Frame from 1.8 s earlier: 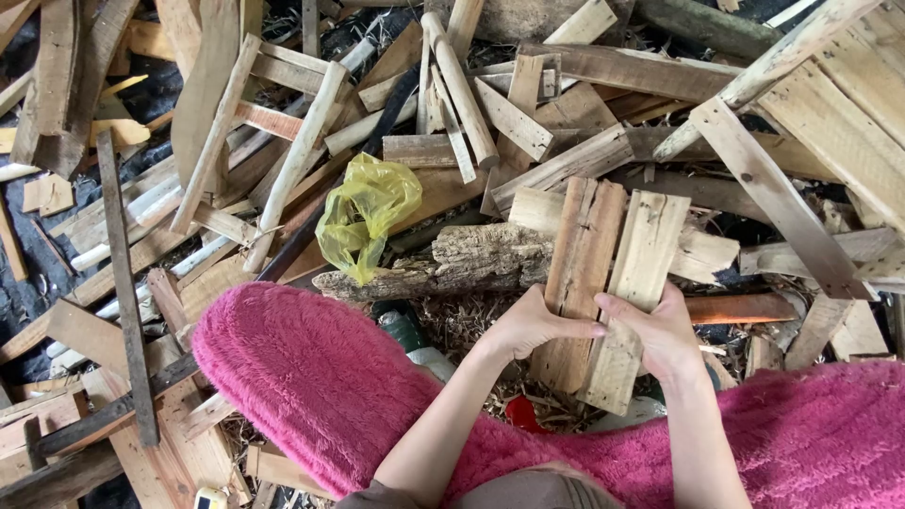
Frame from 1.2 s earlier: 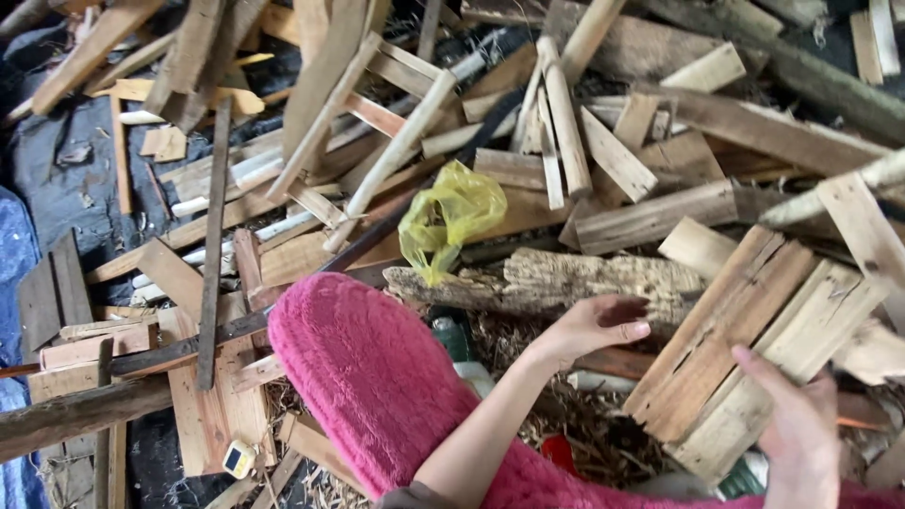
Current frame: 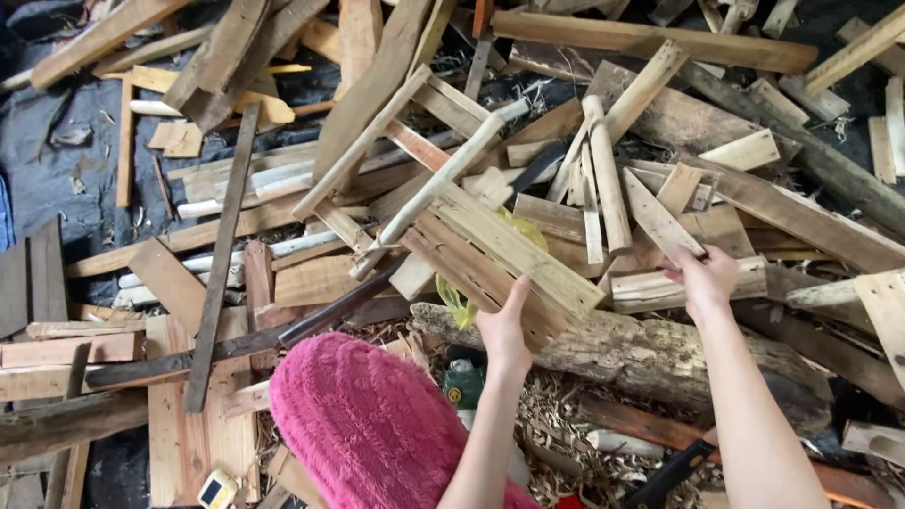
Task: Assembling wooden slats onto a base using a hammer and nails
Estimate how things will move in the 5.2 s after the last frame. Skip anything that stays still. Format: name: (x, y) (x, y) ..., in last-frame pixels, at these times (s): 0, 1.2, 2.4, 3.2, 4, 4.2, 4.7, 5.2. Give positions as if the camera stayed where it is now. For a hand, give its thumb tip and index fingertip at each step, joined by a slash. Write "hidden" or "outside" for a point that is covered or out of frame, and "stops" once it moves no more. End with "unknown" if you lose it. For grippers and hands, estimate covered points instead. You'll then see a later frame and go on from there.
wooden slat panel with crosspiece: (488, 269) (592, 256) (738, 393) (733, 404) (716, 400) (670, 364) (628, 345) (607, 376)
pale wooden slat: hidden outside outside (867, 451) (820, 436) (736, 384) (756, 373) (827, 437)
left hand: (528, 279)/(490, 285) (609, 292)/(589, 285) (701, 474)/(714, 428) (698, 472)/(705, 443) (682, 460)/(669, 433) (661, 416)/(641, 382) (609, 384)/(602, 359) (591, 402)/(582, 387)
right hand: (677, 249)/(681, 250) outside outside (860, 492)/(842, 455) (803, 472)/(795, 421) (729, 403)/(738, 371) (746, 390)/(745, 364) (808, 433)/(829, 420)

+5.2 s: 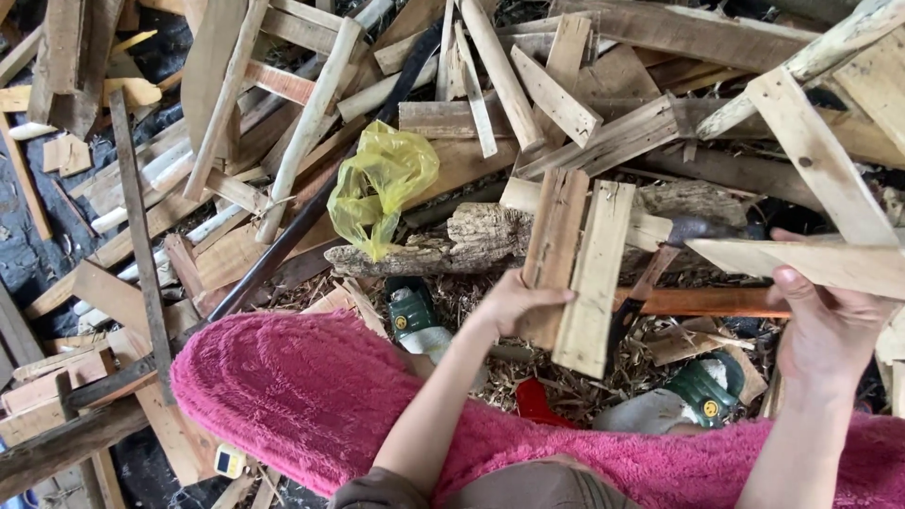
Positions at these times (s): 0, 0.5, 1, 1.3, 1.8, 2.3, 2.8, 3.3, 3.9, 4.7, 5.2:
wooden slat panel with crosspiece: (577, 264) (569, 263) (563, 251) (559, 253) (553, 238) (559, 239) (569, 240) (595, 250) (556, 259) (636, 287) (681, 252)
pale wooden slat: (806, 264) (716, 288) (687, 279) (668, 280) (646, 281) (688, 268) (655, 293) (649, 259) (620, 262) (596, 347) (584, 301)
left hand: (564, 296)/(557, 282) (552, 294)/(551, 281) (557, 282)/(554, 284) (564, 289)/(550, 279) (549, 279)/(534, 266) (553, 286)/(542, 266) (575, 311)/(556, 288) (591, 315)/(572, 294) (565, 297)/(562, 267) (605, 288)/(636, 342) (596, 351)/(588, 282)
right hand: (782, 268)/(802, 249) (709, 278)/(715, 261) (681, 264)/(683, 235) (678, 261)/(654, 239) (652, 277)/(635, 257) (699, 262)/(716, 229) (685, 250)/(677, 228) (682, 249)/(704, 230) (653, 248)/(620, 238) (634, 303)/(608, 286) (676, 275)/(681, 242)

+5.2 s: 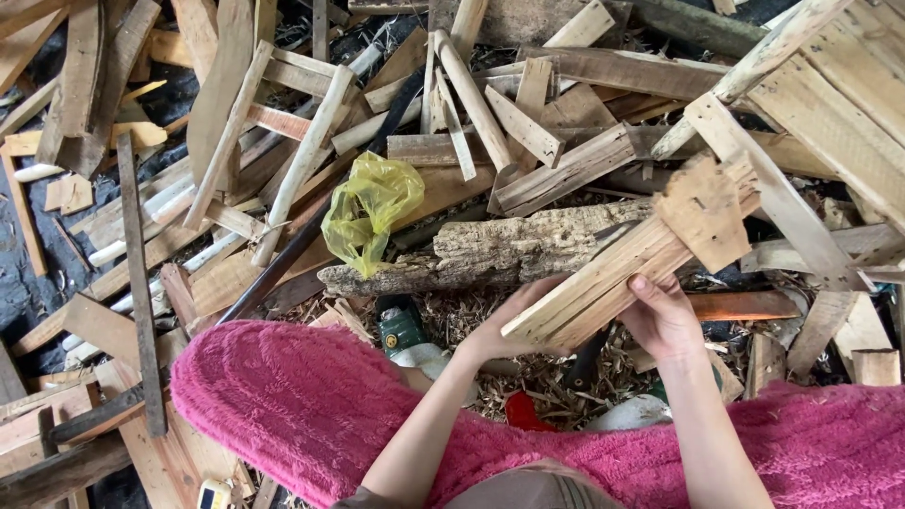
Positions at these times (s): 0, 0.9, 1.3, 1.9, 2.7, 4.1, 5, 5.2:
wooden slat panel with crosspiece: (636, 262) (636, 258) (624, 261) (619, 256) (621, 258) (608, 266) (597, 267) (587, 270)
pale wooden slat: (552, 310) (525, 237) (535, 240) (541, 246) (539, 249) (536, 261) (527, 262) (527, 263)
left hand: (568, 356)/(558, 295) (552, 275)/(536, 240) (565, 291)/(546, 250) (555, 281)/(547, 259) (555, 284)/(545, 262) (558, 284)/(549, 264) (549, 281)/(535, 271) (547, 281)/(532, 272)
right hand: (634, 283)/(636, 254) (645, 278)/(652, 260) (611, 287)/(623, 264) (618, 278)/(629, 260) (615, 286)/(628, 260) (608, 283)/(617, 266) (599, 296)/(605, 279) (588, 290)/(597, 275)

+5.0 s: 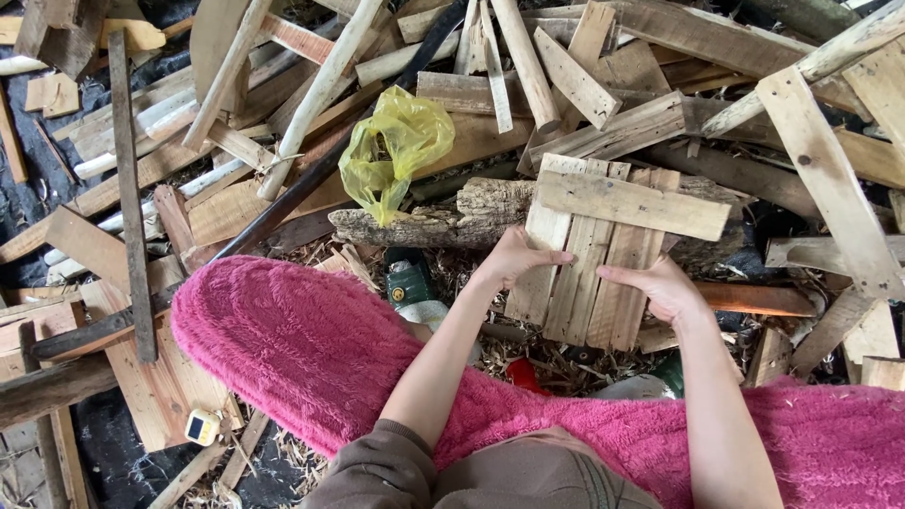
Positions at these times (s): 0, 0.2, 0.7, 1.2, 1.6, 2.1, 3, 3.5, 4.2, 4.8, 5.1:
wooden slat panel with crosspiece: (614, 252) (603, 254) (582, 252) (540, 261) (574, 263) (625, 263) (570, 254) (561, 247) (563, 245) (565, 240) (571, 241)
pale wooden slat: (543, 238) (542, 239) (521, 240) (484, 253) (521, 252) (564, 247) (568, 200) (566, 197) (568, 195) stops
claw hammer with wooden handle: (665, 247) (665, 247) (665, 247) (665, 247) (665, 247) (665, 247) (665, 247) (665, 247) (665, 247) (665, 247) (699, 283)
left hand: (563, 260)/(548, 248) (562, 259)/(545, 248) (543, 257)/(527, 252) (507, 277)/(489, 261) (545, 270)/(530, 254) (585, 256)/(567, 244) (560, 233)/(555, 199) (560, 226)/(576, 171) (598, 202)/(602, 169) stops
right hand: (611, 282)/(618, 265) (600, 273)/(610, 260) (576, 270)/(585, 254) (543, 284)/(546, 266) (581, 273)/(597, 263) (613, 274)/(617, 263) (566, 247)/(548, 265) (561, 246)/(543, 259) (559, 252)/(542, 260) (607, 283)/(613, 307) (673, 293)/(680, 302)

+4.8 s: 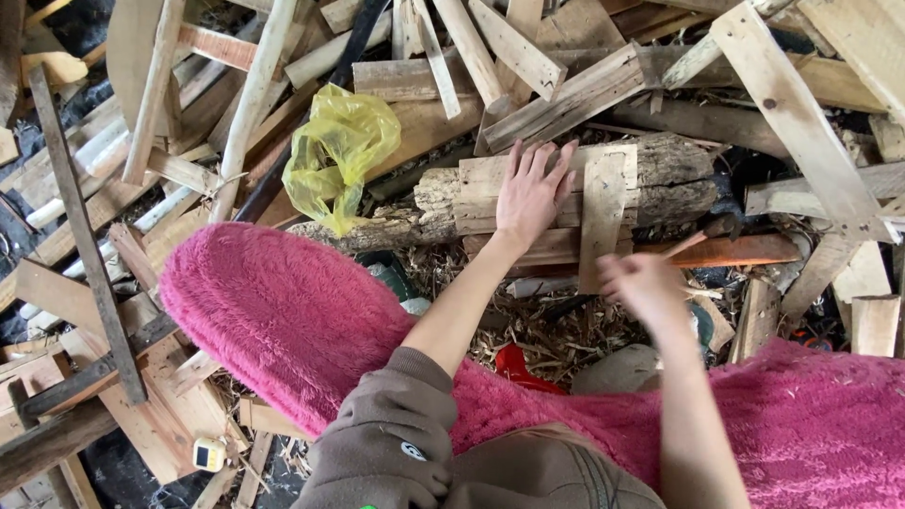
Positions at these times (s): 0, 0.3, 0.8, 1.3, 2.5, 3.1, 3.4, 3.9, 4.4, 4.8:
claw hammer with wooden handle: (686, 245) (690, 246) (675, 235) (678, 237) (692, 287) (699, 269) stops
left hand: (573, 170)/(571, 142) (575, 172)/(575, 144) (574, 172)/(574, 142) (574, 170)/(572, 141) (588, 177)/(577, 143) (603, 184)/(577, 144) (608, 180)/(579, 142) (600, 183)/(578, 143) (586, 177)/(583, 140) (582, 178)/(584, 132)
right hand: (596, 260)/(607, 281) (668, 255)/(676, 263) (612, 203)/(623, 172) (611, 188)/(615, 187) (669, 262)/(686, 288) (604, 248)/(623, 254) (630, 247)/(628, 247) (623, 245)/(650, 252) (621, 245)/(638, 252) (615, 243)/(627, 250)

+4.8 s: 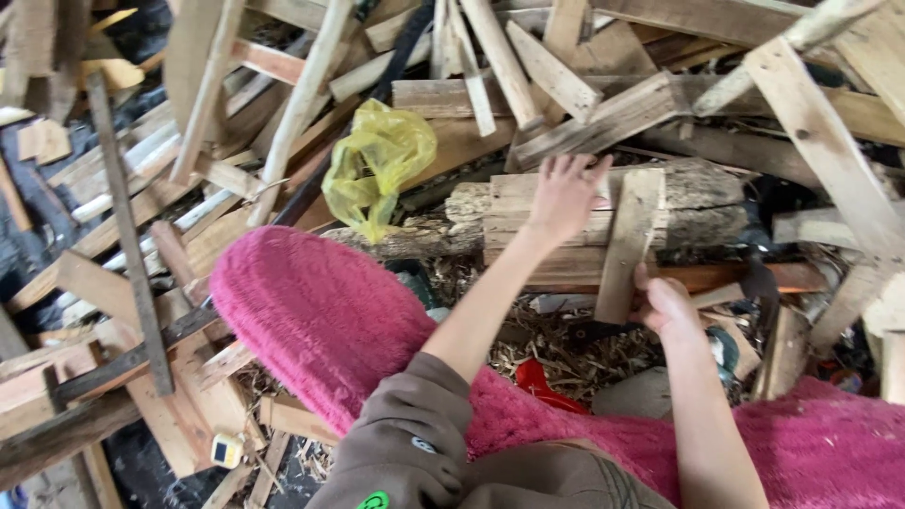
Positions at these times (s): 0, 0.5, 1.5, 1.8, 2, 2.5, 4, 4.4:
claw hammer with wooden handle: (721, 296) (721, 296) (721, 296) (721, 296) (721, 296) (721, 296) (758, 238) (679, 258)
left hand: (606, 201)/(611, 157) (610, 188)/(587, 146) (511, 174)/(497, 176) (617, 194)/(612, 160) (651, 238)/(655, 168) (639, 262)/(653, 171) (641, 257)/(646, 166) (637, 251)/(648, 167)
right hand: (632, 266)/(642, 274) (644, 263)/(653, 281) (635, 265)/(641, 287) (630, 264)/(650, 284) (626, 261)/(642, 278) (633, 263)/(634, 272) (727, 263)/(771, 238) (670, 280)/(675, 262)

